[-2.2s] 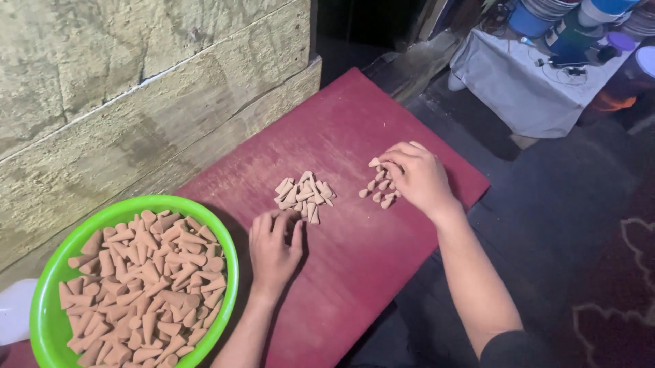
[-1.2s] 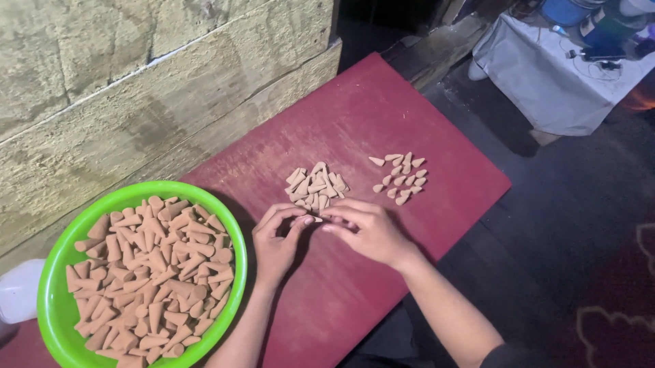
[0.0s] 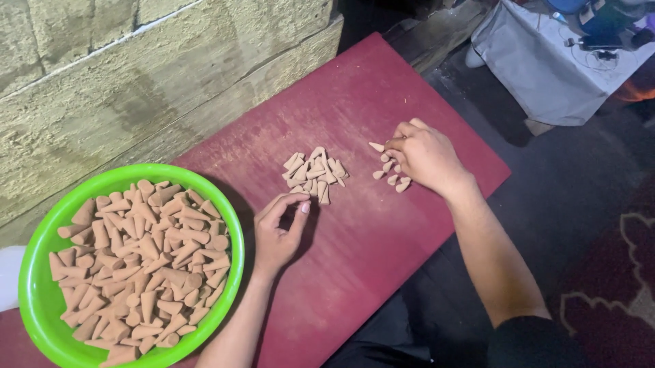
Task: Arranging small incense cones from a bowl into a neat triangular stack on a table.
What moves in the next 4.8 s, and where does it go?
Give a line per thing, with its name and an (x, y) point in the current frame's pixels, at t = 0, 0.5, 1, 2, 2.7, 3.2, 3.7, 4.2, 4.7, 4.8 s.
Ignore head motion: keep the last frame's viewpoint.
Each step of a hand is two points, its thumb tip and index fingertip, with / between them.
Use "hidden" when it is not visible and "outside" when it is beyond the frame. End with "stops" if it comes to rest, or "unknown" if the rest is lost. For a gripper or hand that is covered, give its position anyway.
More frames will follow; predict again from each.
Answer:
tan incense cone: (377, 146) (364, 136) (384, 145) stops
tan incense cone: hidden hidden hidden hidden (363, 191) (377, 161) stops
tan incense cone: hidden hidden hidden hidden (316, 203) (302, 199) (318, 202) (329, 219) (445, 152) (438, 151)
left hand: (306, 202)/(309, 197) (306, 203)/(309, 198) (297, 198)/(303, 195) (299, 200)/(302, 196) (311, 204)/(320, 199) (298, 199)/(310, 190) (311, 204)/(312, 196) (327, 221)/(319, 210) (331, 207)/(324, 199) (331, 203)/(325, 196)
right hand: (390, 156)/(392, 155) (372, 149)/(373, 142) (385, 141)/(385, 141) (332, 196)/(326, 178) (359, 196)/(353, 188) (381, 160)/(378, 159) (370, 170)/(367, 163) (335, 222)/(330, 219) (451, 153)/(453, 150) (444, 151)/(444, 146)

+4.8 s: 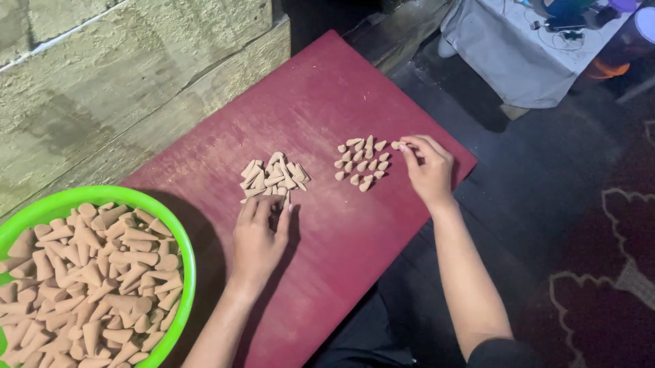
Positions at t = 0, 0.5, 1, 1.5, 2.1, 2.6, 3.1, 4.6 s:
tan incense cone: hidden hidden (318, 153) (335, 146) stops
tan incense cone: hidden hidden hidden hidden hidden (310, 187) (351, 207) (345, 209)
left hand: (289, 208)/(281, 201) (295, 180)/(284, 184) (318, 161)/(315, 155) (331, 154)/(334, 146) (301, 170)/(303, 164) (309, 189)/(310, 184) (353, 211)/(352, 206) (350, 223)/(346, 197)
right hand: (402, 145)/(401, 140) (395, 149)/(397, 132) (393, 147)/(394, 130) (394, 147)/(396, 131) (404, 147)/(398, 131) (408, 143)/(406, 128) (352, 210)/(354, 202) (359, 207)/(357, 198)

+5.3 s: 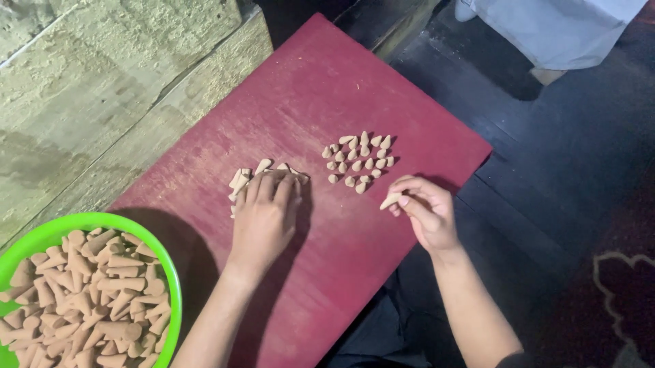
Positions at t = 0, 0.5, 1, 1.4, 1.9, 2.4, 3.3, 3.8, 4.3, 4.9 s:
tan incense cone: (390, 200) (416, 154) (395, 151) stops
tan incense cone: hidden hidden (305, 172) (304, 160) (296, 140) (319, 146) (328, 134) stops
left hand: (297, 199)/(292, 180) (292, 190)/(291, 186) (311, 181)/(301, 168) (306, 160)/(310, 152) (287, 146)/(296, 127) (303, 147)/(313, 140) (327, 139)/(328, 133) (319, 143)/(321, 131) (291, 191)/(295, 184) (344, 243)/(343, 240)
right hand: (398, 197)/(392, 189) (408, 161)/(414, 147) (399, 156)/(401, 144) (399, 157)/(399, 149) (398, 158)/(400, 149) (398, 157)/(398, 147) (399, 156)/(398, 147) (401, 159)/(398, 145) (413, 156)/(409, 142) (347, 234)/(345, 228)

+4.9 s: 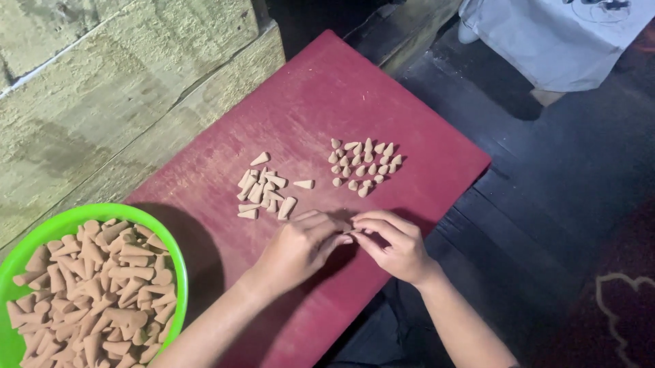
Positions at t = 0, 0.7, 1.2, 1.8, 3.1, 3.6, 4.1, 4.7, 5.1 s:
tan incense cone: (348, 234) (404, 148) stops
tan incense cone: (304, 184) (311, 187) (309, 174) (322, 158) (327, 164) stops
tan incense cone: hidden hidden hidden hidden hidden hidden hidden (327, 216) (329, 230)
left hand: (349, 239)/(348, 236) (301, 191)/(301, 188) (308, 177)/(305, 177) (327, 168)/(326, 153) (281, 190)/(284, 183) (278, 193)/(284, 189) (285, 190)/(290, 186) (321, 220)/(320, 208) (323, 231)/(318, 213)
right hand: (352, 231)/(351, 225) (407, 152)/(411, 138) (412, 153)/(418, 130) (412, 152)/(424, 123) (418, 150)/(427, 124) (419, 149)/(427, 125) (436, 145)/(441, 131) (330, 237)/(333, 210) (329, 237)/(330, 226)

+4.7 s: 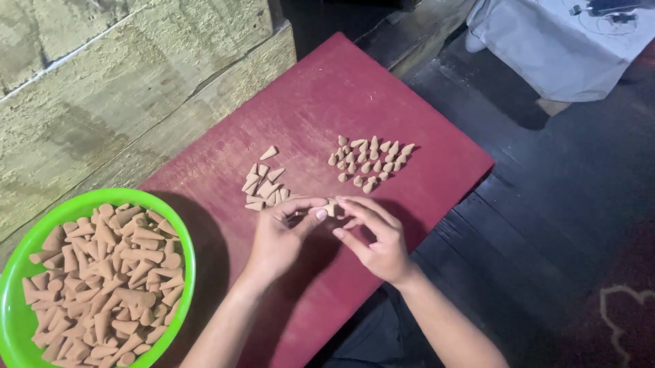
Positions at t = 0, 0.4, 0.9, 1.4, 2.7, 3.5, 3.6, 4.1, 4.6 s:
tan incense cone: (332, 208) (333, 222) (375, 200) (409, 137) hidden (407, 142) stops
tan incense cone: hidden hidden (330, 235) (322, 236) (401, 146) (397, 131) stops
tan incense cone: hidden (325, 239) (317, 248) (307, 251) (318, 246) (307, 253) (309, 251) (345, 235) (390, 127)
left hand: (326, 211)/(325, 200) (327, 224)/(323, 207) (321, 233)/(325, 223) (312, 236)/(309, 224) (317, 231)/(314, 226) (307, 236)/(302, 232) (307, 234)/(303, 232) (339, 222)/(338, 222) (295, 225)/(288, 206)
right hand: (334, 228)/(338, 201) (334, 229)/(335, 217) (374, 209)/(369, 186) (410, 139)/(405, 134) (400, 152)/(399, 145) (400, 125)/(396, 121) (395, 130)/(386, 124) (351, 242)/(346, 244) (396, 123)/(390, 124)

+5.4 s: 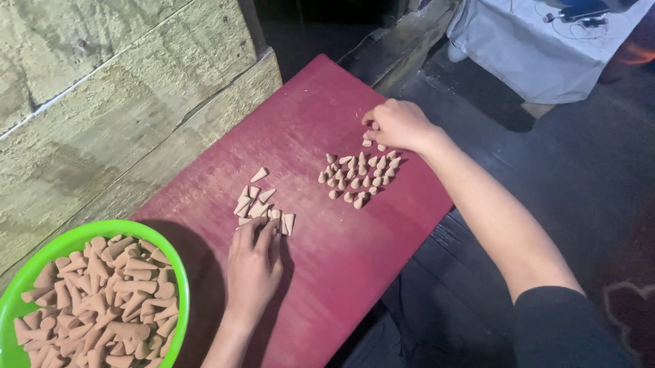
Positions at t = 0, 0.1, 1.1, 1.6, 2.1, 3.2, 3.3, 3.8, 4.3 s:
tan incense cone: hidden hidden hidden hidden (315, 247) (385, 190) stops
tan incense cone: hidden hidden hidden hidden hidden hidden hidden (277, 225) (329, 232)
left hand: (274, 238)/(276, 219) (276, 238)/(276, 220) (286, 242)/(284, 222) (278, 237)/(281, 225) (309, 254)/(315, 242) (286, 229)/(284, 218) (287, 231)/(284, 219) (267, 232)/(259, 221) (267, 232)/(261, 225)
right hand: (369, 135)/(364, 123) (364, 137)/(364, 127) (366, 138)/(362, 137) (319, 226)/(313, 226) (317, 246)/(312, 242) (391, 202)/(400, 188) (387, 209)/(395, 196) (293, 247)/(281, 240) (321, 237)/(316, 229)

